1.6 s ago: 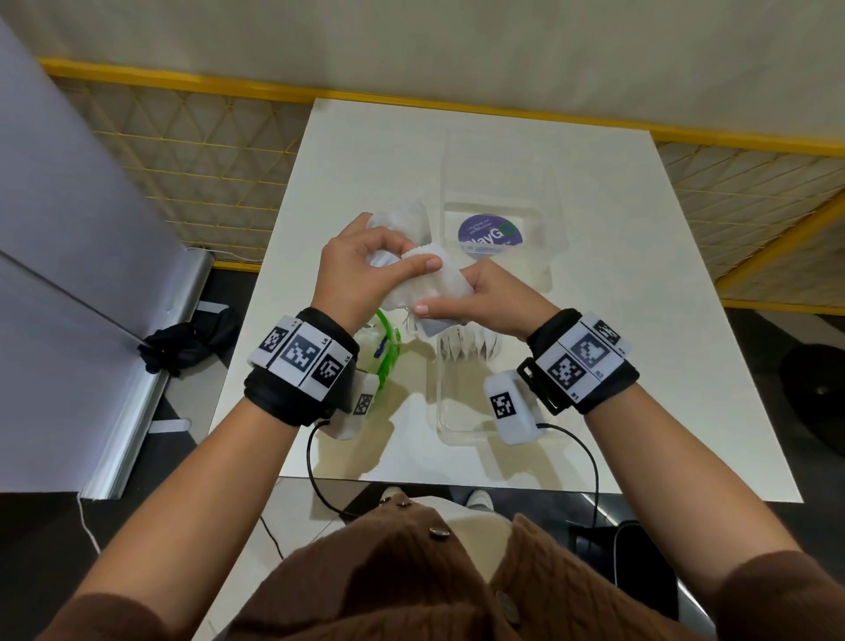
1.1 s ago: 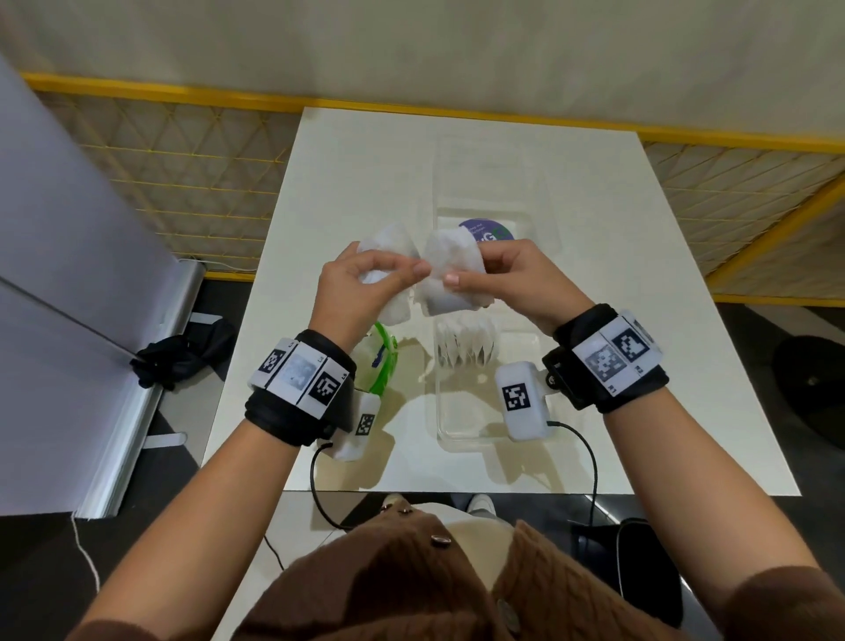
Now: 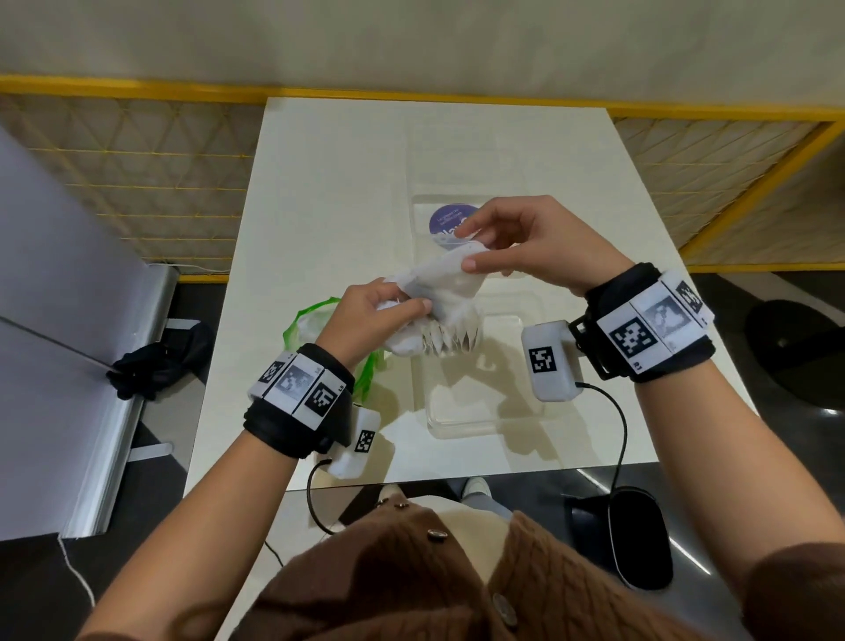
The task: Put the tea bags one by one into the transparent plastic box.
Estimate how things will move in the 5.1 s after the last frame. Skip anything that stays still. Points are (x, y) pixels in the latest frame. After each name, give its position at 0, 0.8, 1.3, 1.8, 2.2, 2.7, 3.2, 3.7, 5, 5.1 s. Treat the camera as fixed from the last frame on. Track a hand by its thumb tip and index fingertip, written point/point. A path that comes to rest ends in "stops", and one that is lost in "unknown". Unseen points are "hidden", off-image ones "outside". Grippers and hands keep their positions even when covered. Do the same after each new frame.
white tea bag: (444, 278) (513, 320) (480, 265) (421, 258) (416, 275) (496, 300) (503, 333) (481, 324) hidden hidden
bunch of white tea bags: (404, 330) (382, 309) (419, 317) (397, 321) (391, 322) (385, 309) (370, 315) (366, 313) (389, 313) (397, 320)
left hand: (438, 304)/(430, 308) (398, 300)/(397, 288) (422, 262)/(437, 290) (418, 284)/(428, 280) (410, 294)/(415, 272) (391, 292)/(393, 277) (375, 297)/(375, 283) (371, 296)/(371, 282) (399, 321)/(375, 256) (407, 328)/(389, 256)
right hand: (463, 264)/(456, 240) (528, 295)/(511, 304) (513, 240)/(495, 248) (432, 265)/(417, 218) (442, 260)/(426, 253) (519, 280)/(506, 276) (510, 300)/(512, 305) (490, 302)/(494, 308) (445, 258)/(443, 247) (415, 269)/(407, 251)

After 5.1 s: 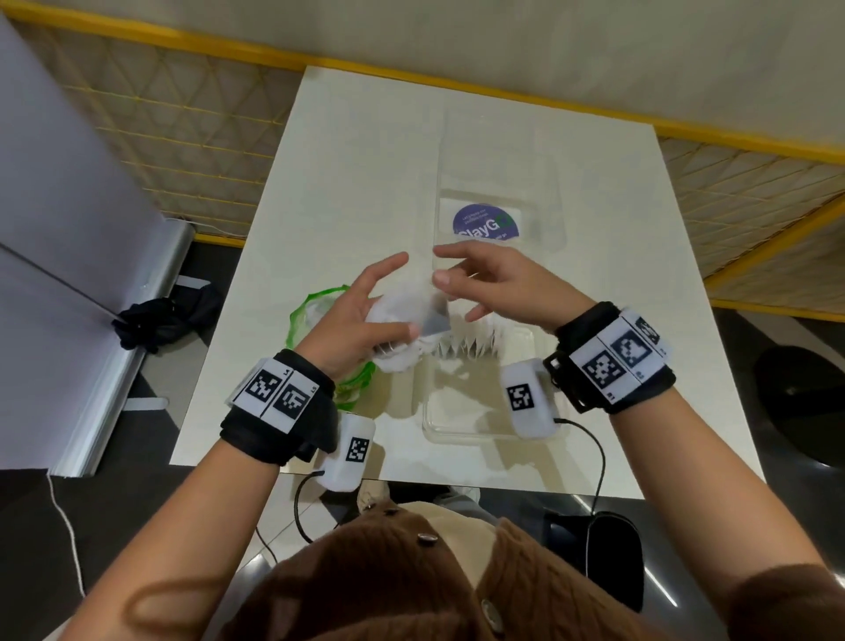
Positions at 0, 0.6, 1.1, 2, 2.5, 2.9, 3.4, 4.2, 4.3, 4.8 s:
bunch of white tea bags: (409, 321) (390, 318) (383, 314) (378, 299) (336, 289) (376, 308) (382, 327) (371, 351) (369, 345) (338, 301)
white tea bag: hidden hidden hidden (412, 326) (441, 326) (436, 294) (403, 310) (401, 327) (404, 315) (439, 280)
left hand: (418, 331)/(411, 255) (398, 336)/(389, 275) (386, 307)/(387, 286) (366, 280)/(392, 273) (334, 278)/(339, 284) (363, 307)/(365, 303) (405, 339)/(385, 328) (378, 341)/(385, 333) (377, 339)/(387, 310) (331, 292)/(334, 281)
right hand: (436, 273)/(430, 252) (414, 289)/(417, 276) (390, 294)/(387, 283) (402, 293)/(411, 282) (442, 285)/(434, 270) (439, 277)/(415, 275) (396, 291)/(409, 300) (390, 314)/(401, 310) (399, 298)/(414, 300) (445, 255)/(454, 261)

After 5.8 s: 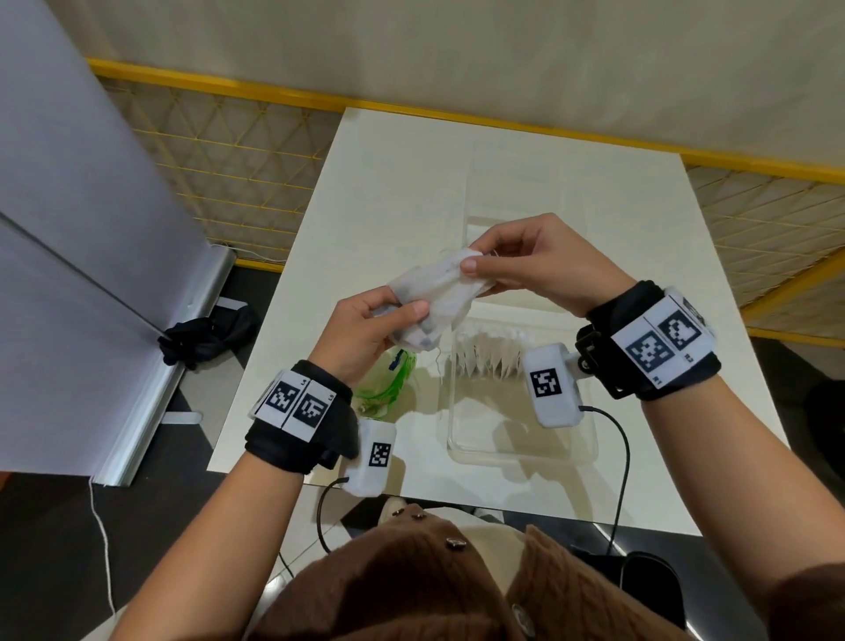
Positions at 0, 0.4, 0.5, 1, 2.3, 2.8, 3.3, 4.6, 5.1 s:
bunch of white tea bags: (416, 317) (393, 297) (394, 295) (400, 279) (433, 336) (437, 336) (444, 330) (456, 295) (472, 348)
white tea bag: (444, 284) (488, 277) (484, 291) (427, 305) hidden hidden hidden hidden hidden
left hand: (423, 308)/(425, 304) (389, 301)/(391, 270) (392, 294)/(387, 260) (391, 267)/(380, 246) (453, 346)/(443, 315) (458, 328)/(448, 325) (466, 326)/(452, 321) (470, 329)/(464, 281) (500, 351)/(497, 324)
right hand: (463, 267)/(460, 270) (503, 254)/(497, 245) (500, 266)/(490, 268) (428, 279)/(417, 286) (440, 313)/(453, 320) (446, 312)/(454, 317) (443, 299)/(456, 316) (472, 256)/(476, 269) (457, 323)/(453, 291)

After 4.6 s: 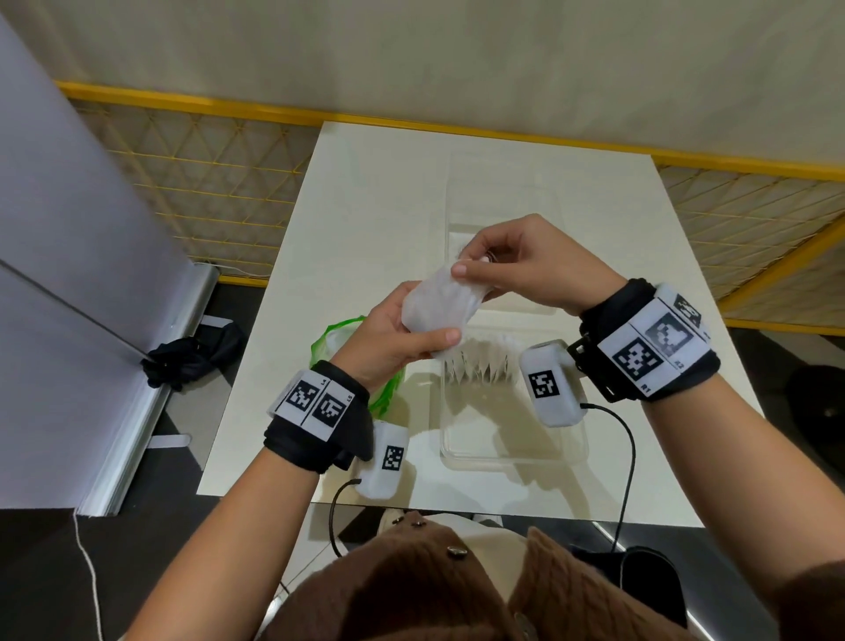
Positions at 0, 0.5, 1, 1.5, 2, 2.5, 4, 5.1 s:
bunch of white tea bags: (440, 304) (458, 355) (446, 317) (445, 326) (449, 314) (438, 317) (456, 304) (503, 293)
left hand: (455, 336)/(447, 289) (485, 357)/(481, 330) (446, 290)/(442, 295) (464, 311)/(457, 306) (472, 295)/(454, 294) (456, 286)/(448, 287) (449, 293)/(454, 277) (477, 305)/(462, 277)
right hand: (453, 265)/(457, 277) (441, 332)/(436, 300) (455, 325)/(464, 297) (438, 332)/(465, 357) (422, 326)/(448, 348) (443, 302)/(457, 338) (460, 326)/(467, 262) (477, 286)/(460, 293)

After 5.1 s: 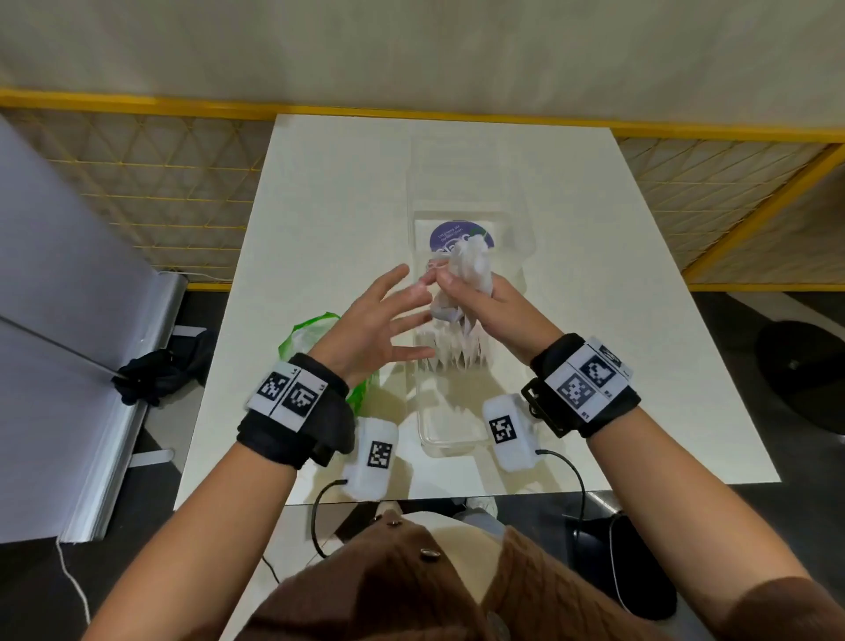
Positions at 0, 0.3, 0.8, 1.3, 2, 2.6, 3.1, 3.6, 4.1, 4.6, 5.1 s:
bunch of white tea bags: (463, 278) (454, 279) (439, 306) (450, 303) (445, 290) (442, 302) (454, 313) (457, 321) (532, 340) (511, 348) (504, 343)
left hand: (436, 291)/(423, 265) (430, 286)/(453, 279) (433, 311)/(436, 274) (422, 290)/(437, 298) (416, 270)/(434, 272) (432, 309)/(434, 286) (437, 316)/(430, 298) (455, 328)/(459, 304) (450, 333)/(445, 322) (441, 345)/(435, 331) (434, 342)/(428, 331)
right hand: (436, 272)/(420, 281) (419, 271)/(403, 260) (437, 282)/(431, 259) (461, 265)/(470, 275) (460, 266)/(466, 255) (448, 286)/(452, 260) (475, 302)/(466, 288) (479, 310)/(475, 303) (549, 320)/(548, 316) (522, 326)/(527, 322) (499, 340)/(512, 319)

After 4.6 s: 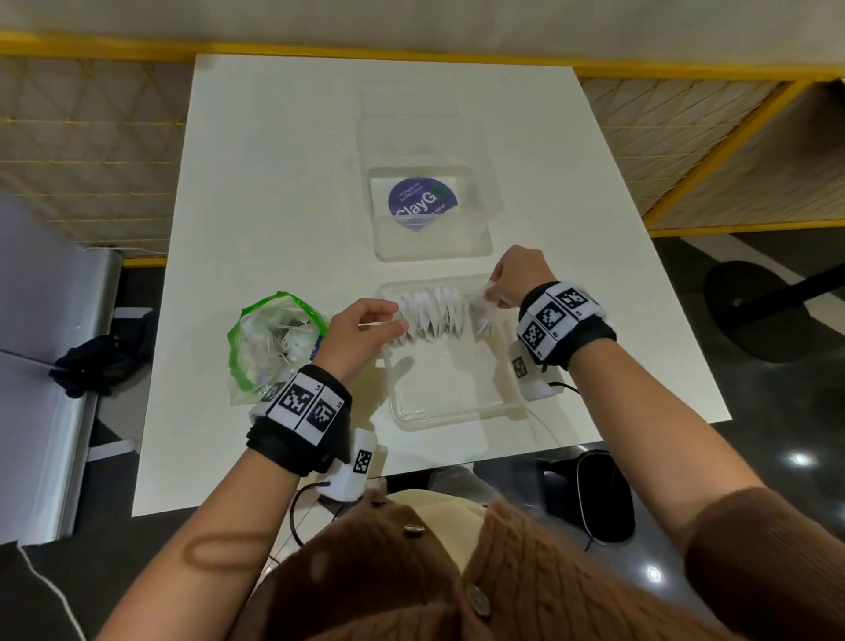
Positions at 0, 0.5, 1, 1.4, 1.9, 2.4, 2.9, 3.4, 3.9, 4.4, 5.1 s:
left hand: (407, 319)/(400, 305) (400, 317)/(392, 305) (403, 319)/(395, 304) (403, 318)/(397, 304) (408, 326)/(403, 311) (405, 331)/(399, 319) (398, 375)/(374, 353) (392, 377)/(381, 360) (393, 378)/(384, 362) (392, 377)/(381, 360) (394, 373)/(377, 355)
right hand: (491, 292)/(495, 286) (468, 307)/(480, 284) (473, 295)/(472, 282) (467, 317)/(472, 277) (481, 325)/(472, 276) (469, 323)/(474, 274) (461, 356)/(455, 346) (444, 357)/(446, 362) (490, 324)/(486, 281) (471, 305)/(462, 290) (483, 325)/(476, 273)

